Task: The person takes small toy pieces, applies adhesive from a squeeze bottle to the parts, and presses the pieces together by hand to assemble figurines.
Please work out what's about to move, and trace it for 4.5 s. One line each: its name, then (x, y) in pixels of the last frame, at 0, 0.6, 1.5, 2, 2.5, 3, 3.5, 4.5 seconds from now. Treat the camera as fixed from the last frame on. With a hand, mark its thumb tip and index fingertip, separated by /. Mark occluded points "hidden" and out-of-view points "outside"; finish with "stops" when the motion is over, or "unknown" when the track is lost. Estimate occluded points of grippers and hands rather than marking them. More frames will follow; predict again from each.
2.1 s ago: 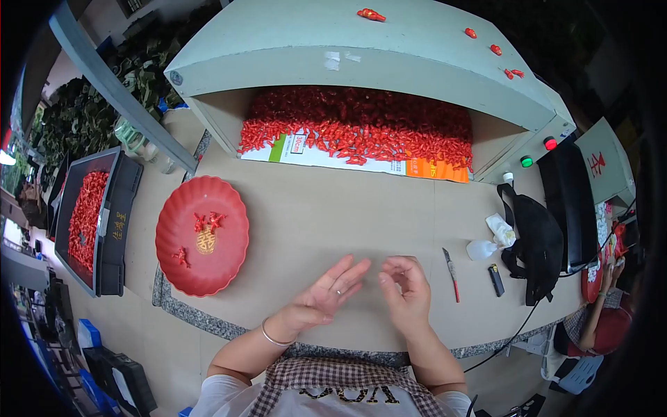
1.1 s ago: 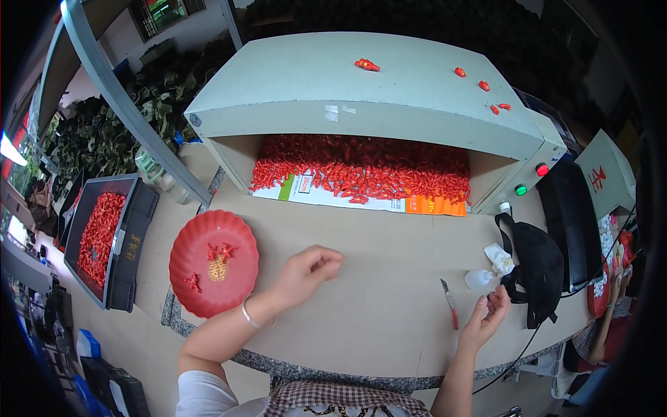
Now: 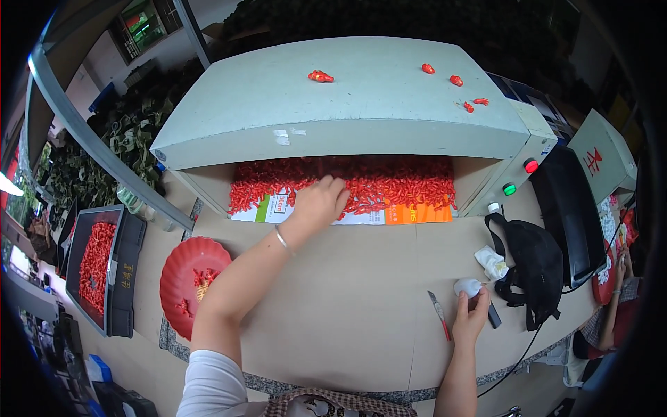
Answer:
translucent white glue squeeze bottle: (468, 288) (468, 287) (463, 299) (384, 306) stops
left hand: (346, 195)/(338, 189) (351, 195)/(351, 189) (330, 264)/(334, 263) (332, 147)/(331, 136) (366, 145)/(362, 137) (352, 139)/(348, 133) (320, 149)/(314, 139) (280, 158)/(272, 144)
right hand: (463, 295)/(475, 286) (463, 294)/(476, 286) (460, 302)/(468, 290) (381, 314)/(395, 301) stops

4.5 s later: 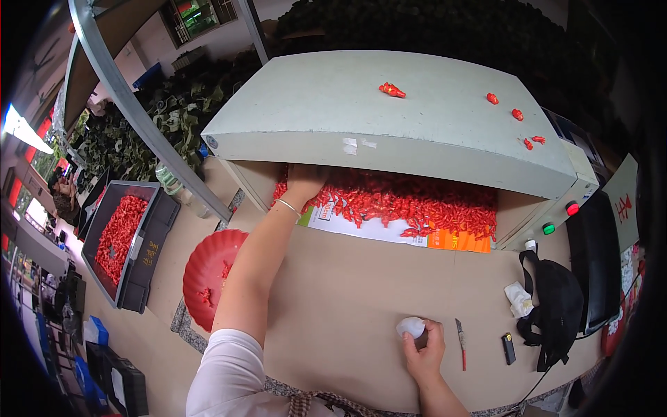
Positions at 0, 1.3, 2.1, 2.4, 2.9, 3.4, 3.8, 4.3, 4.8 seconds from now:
translucent white glue squeeze bottle: (411, 327) (412, 326) (410, 326) (412, 325) (414, 324) (388, 337) (421, 334) (407, 340) (399, 348)
red and gold figurine torso: hidden hidden hidden hidden (385, 251) (366, 337) (357, 333) stops
left hand: (329, 163)/(322, 148) (300, 201)/(292, 196) (369, 182)/(371, 170) (384, 173)/(388, 160) (383, 240)/(387, 247) (355, 338)/(369, 331) (348, 331)/(362, 325) (347, 331)/(360, 314) (347, 331)/(360, 312)

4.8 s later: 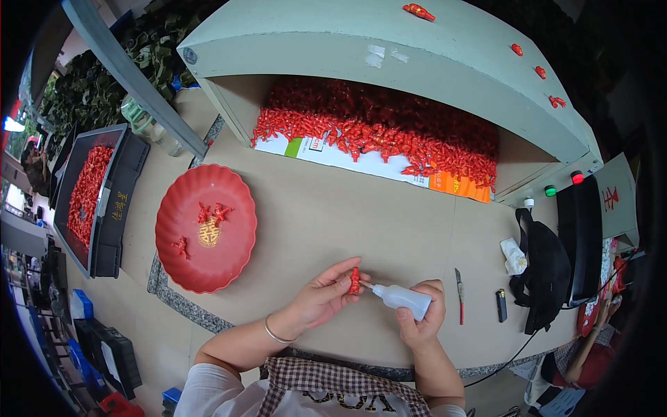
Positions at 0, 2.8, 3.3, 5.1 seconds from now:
translucent white glue squeeze bottle: (404, 300) (403, 300) (409, 293) (494, 264)
right hand: (395, 308)/(414, 291) (395, 306)/(414, 292) (401, 302)/(418, 287) (454, 221)/(452, 213)

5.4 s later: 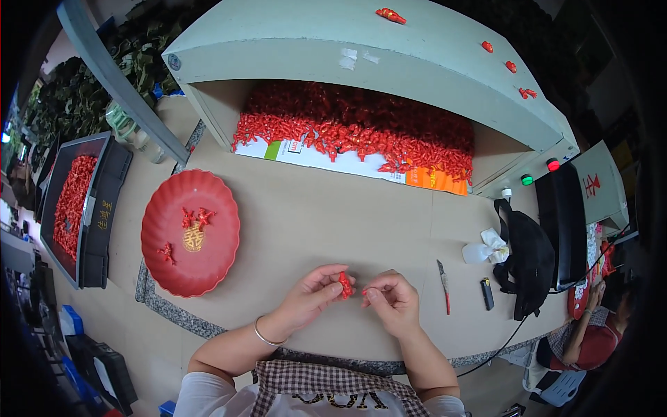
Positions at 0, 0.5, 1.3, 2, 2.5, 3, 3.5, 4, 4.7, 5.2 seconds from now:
small red figurine limb: (365, 294) (364, 294) (355, 297) (352, 292) (351, 289) (349, 288) (349, 294) (346, 289) (340, 289) hidden
left hand: (335, 287)/(346, 267) (339, 291)/(348, 277) (343, 294)/(349, 282) (341, 296)/(347, 285) (341, 292)/(346, 280) (340, 293)/(344, 281) (339, 296)/(343, 283) (337, 289)/(343, 274) (337, 288)/(352, 276) (336, 294)/(340, 272)
right hand: (371, 290)/(370, 284) (358, 301)/(369, 295) (350, 300)/(357, 293) unknown

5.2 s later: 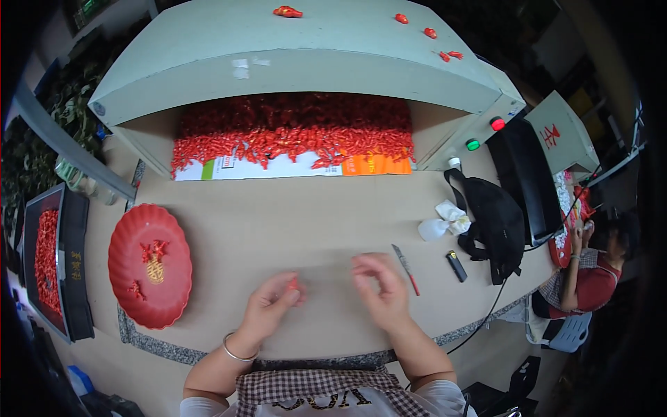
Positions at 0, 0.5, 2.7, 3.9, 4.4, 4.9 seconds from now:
translucent white glue squeeze bottle: (432, 229) (441, 229) (339, 288) stops
right hand: (363, 276)/(365, 257) (433, 238)/(448, 224) (339, 297)/(351, 275) (337, 297)/(352, 275) stops

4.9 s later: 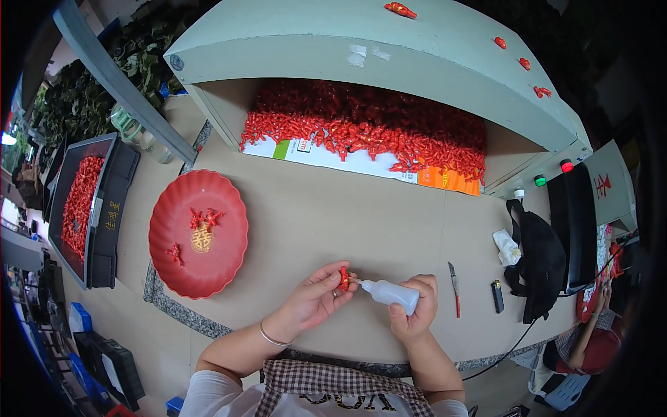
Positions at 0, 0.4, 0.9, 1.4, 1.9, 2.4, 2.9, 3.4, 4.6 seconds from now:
translucent white glue squeeze bottle: (392, 295) (407, 286) (489, 247) (488, 259) stops
small red figurine limb: hidden hidden hidden hidden hidden hidden (276, 176) (363, 287) (358, 295)
right hand: (385, 304)/(405, 284) (406, 294)/(419, 275) (479, 253)/(490, 243) (491, 274)/(511, 260) (297, 161)/(292, 151) (258, 153)/(254, 149) (283, 168)/(279, 171) (373, 290)/(375, 286) (362, 299)/(364, 294)

